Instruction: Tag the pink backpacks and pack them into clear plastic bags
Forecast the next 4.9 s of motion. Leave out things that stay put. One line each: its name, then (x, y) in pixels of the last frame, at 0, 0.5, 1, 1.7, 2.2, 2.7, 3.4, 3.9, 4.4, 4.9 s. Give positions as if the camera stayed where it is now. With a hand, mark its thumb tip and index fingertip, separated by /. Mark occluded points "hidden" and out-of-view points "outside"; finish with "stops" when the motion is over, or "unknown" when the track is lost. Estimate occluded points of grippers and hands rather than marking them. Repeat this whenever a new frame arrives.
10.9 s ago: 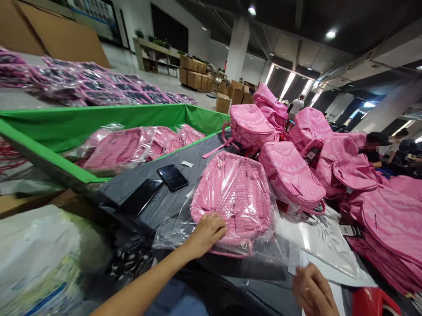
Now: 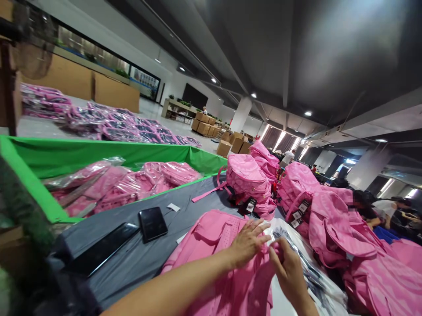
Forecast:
pink backpack: (221, 268) (213, 284) (223, 263) (214, 283) outside (219, 295) (222, 271) (221, 264) (220, 277) (220, 289)
right hand: (273, 247)/(276, 254) (249, 226)/(253, 229) (242, 237)/(246, 226) (248, 249)/(251, 238) (241, 262)/(241, 263) (245, 245)/(244, 244) (248, 241)/(251, 240) (210, 224)/(213, 221) (226, 250)/(222, 240) (229, 276)/(228, 262)

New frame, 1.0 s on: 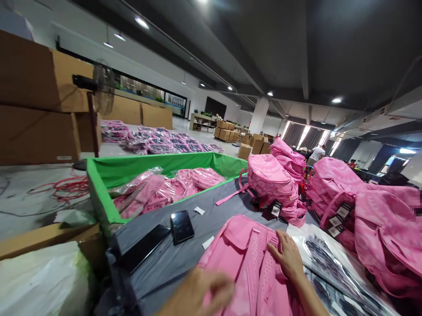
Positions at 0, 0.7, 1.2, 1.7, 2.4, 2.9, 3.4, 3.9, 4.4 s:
pink backpack: (249, 272) (241, 295) outside (248, 307) (250, 280) (248, 270) (247, 287) (248, 301) (251, 306)
left hand: (232, 258)/(233, 246) (255, 241)/(252, 227) (249, 267)/(246, 252) (278, 289)/(274, 255) (273, 286)/(271, 255) unknown
right hand: (268, 243)/(273, 231) (276, 258)/(279, 246) (271, 272)/(270, 272) (273, 252)/(273, 250) (277, 247)/(280, 246) (235, 226)/(238, 223) (252, 257)/(247, 245) (258, 287)/(256, 270) outside

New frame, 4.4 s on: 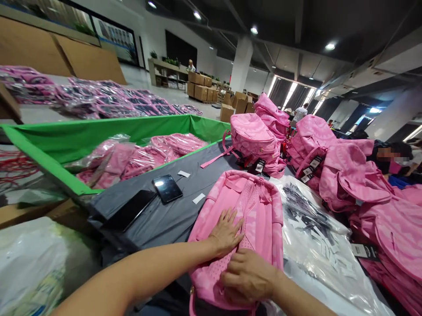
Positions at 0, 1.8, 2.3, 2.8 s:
pink backpack: (239, 235) (234, 233) (234, 231) (214, 244)
clear plastic bag: hidden (314, 239) (311, 218) (273, 214)
left hand: (245, 238)/(245, 224) (254, 240)/(257, 223) (256, 239)/(258, 220) unknown
right hand: (229, 280)/(225, 275) (296, 231)/(298, 237) (348, 180)/(345, 195) (257, 220)/(260, 231)

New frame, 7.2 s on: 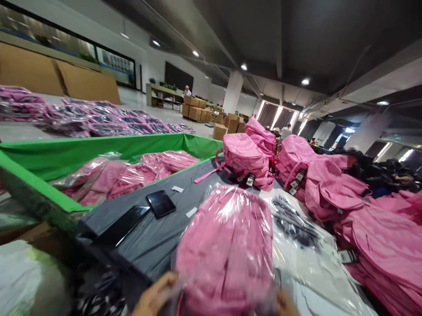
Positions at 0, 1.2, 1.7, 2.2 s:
clear plastic bag: (226, 246) (212, 258) stops
left hand: (175, 264)/(170, 266) outside outside outside
right hand: (274, 276)/(269, 274) outside outside unknown

